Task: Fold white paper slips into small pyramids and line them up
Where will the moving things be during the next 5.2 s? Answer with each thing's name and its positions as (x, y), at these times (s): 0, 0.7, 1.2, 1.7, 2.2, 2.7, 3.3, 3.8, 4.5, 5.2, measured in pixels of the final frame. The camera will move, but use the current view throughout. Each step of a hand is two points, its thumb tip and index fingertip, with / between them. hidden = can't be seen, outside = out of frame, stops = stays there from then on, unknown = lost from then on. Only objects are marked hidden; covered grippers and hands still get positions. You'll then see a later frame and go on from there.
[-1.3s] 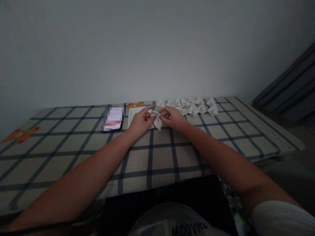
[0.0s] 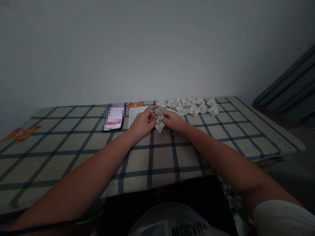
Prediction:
folded white paper pyramid: (159, 123) (159, 123) (158, 122) (157, 122) (156, 122) (158, 120) (158, 121) (158, 121) (158, 118) (155, 112)
left hand: (158, 120)/(159, 107) (158, 120)/(160, 108) (158, 121)/(162, 112) (155, 123)/(160, 111) (155, 120)/(159, 110) (156, 119)/(159, 112) (157, 121)/(160, 116) (157, 120)/(160, 116) (155, 117)/(156, 111) (152, 114)/(153, 108)
right hand: (161, 119)/(161, 121) (161, 121)/(161, 122) (159, 121)/(158, 116) (160, 121)/(160, 114) (161, 121)/(160, 116) (162, 120)/(159, 113) (162, 121)/(158, 115) (162, 120)/(159, 114) (163, 118)/(160, 112) (157, 121)/(159, 121)

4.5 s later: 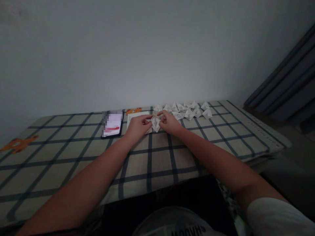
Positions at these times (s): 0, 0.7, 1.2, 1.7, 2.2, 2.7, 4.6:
folded white paper pyramid: (156, 123) (153, 117) (184, 119) (209, 119) (210, 122) stops
printed white paper slip: (134, 120) (134, 120) (134, 120) (134, 120) (134, 120) (134, 120) (143, 119)
left hand: (153, 122)/(153, 116) (150, 119)/(150, 113) (168, 127)/(172, 121) (198, 134)/(204, 129) (167, 120)/(172, 118) (136, 118)/(140, 114) (145, 125)/(140, 120)
right hand: (161, 123)/(157, 117) (155, 125)/(156, 125) (189, 125)/(188, 126) (212, 126)/(211, 127) (176, 129)/(173, 126) (136, 137)/(137, 135) (146, 116)/(148, 121)

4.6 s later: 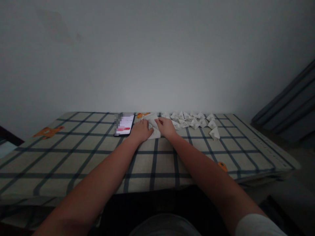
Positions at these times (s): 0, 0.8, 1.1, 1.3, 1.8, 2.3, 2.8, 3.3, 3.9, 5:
printed white paper slip: (153, 123) (159, 118) (158, 116) (159, 117) (164, 115) (164, 109) (149, 117) (168, 110) (166, 118) (167, 121)
left hand: (153, 128)/(149, 124) (154, 128)/(145, 122) (154, 127)/(146, 121) (153, 128)/(150, 121) (157, 129)/(149, 121) (157, 128)/(149, 121) (140, 112)/(149, 113) (162, 107)/(164, 103) (166, 119)/(165, 114) (167, 119)/(166, 118)
right hand: (155, 120)/(156, 125) (165, 114)/(164, 120) (163, 114)/(162, 120) (163, 113)/(162, 120) (170, 110)/(170, 119) (168, 111)/(165, 113) (148, 125)/(144, 123) (168, 112)/(166, 113) (173, 114)/(171, 113) (172, 117)/(172, 123)

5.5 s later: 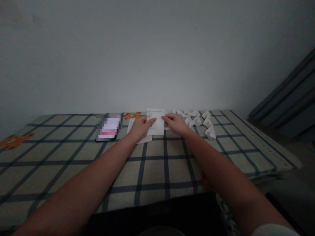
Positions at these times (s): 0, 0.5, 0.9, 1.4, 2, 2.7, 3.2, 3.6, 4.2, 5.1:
printed white paper slip: (156, 122) (155, 123) (157, 122) (157, 124) (158, 124) (157, 118) (158, 116) (159, 112) (161, 110) (160, 122)
left hand: (155, 120)/(156, 120) (155, 121)/(156, 119) (153, 116)/(153, 120) (151, 114)/(152, 116) (150, 114)/(151, 114) (153, 116)/(154, 120) (154, 117)/(155, 121) (156, 118)/(157, 120) (155, 119)/(157, 119) (153, 121)/(154, 122)
right hand: (162, 117)/(165, 125) (162, 118)/(164, 124) (163, 117)/(165, 123) (163, 117)/(165, 124) (163, 117)/(164, 123) (164, 116)/(164, 119) (165, 114)/(164, 116) (166, 113)/(166, 116) (168, 111)/(168, 115) (167, 113)/(165, 112)

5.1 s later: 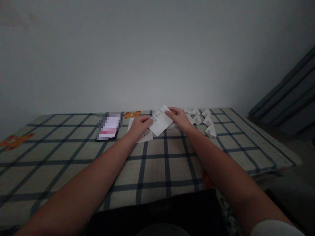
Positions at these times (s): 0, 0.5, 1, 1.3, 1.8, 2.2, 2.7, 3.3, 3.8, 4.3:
printed white paper slip: (160, 121) (158, 123) (160, 128) (160, 129) (160, 129) (160, 129) (160, 129) (159, 129) (159, 129) (156, 124)
right hand: (167, 112)/(165, 110) (168, 112)/(167, 114) (162, 119)/(161, 120) (162, 121)/(161, 122) (162, 122)/(160, 122) (162, 122)/(160, 122) (163, 123)/(161, 123) (163, 123)/(161, 122) (164, 123)/(162, 123) (166, 122)/(164, 121)

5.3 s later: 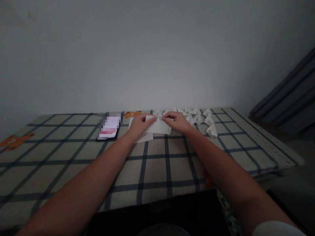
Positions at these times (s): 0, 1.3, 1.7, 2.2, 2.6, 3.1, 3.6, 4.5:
left hand: (156, 119)/(156, 118) (158, 122)/(158, 121) (159, 122)/(159, 121) (156, 118)/(156, 118) (155, 118)/(155, 118) (155, 120)/(156, 119) (153, 120)/(154, 120) (150, 120)/(155, 118)

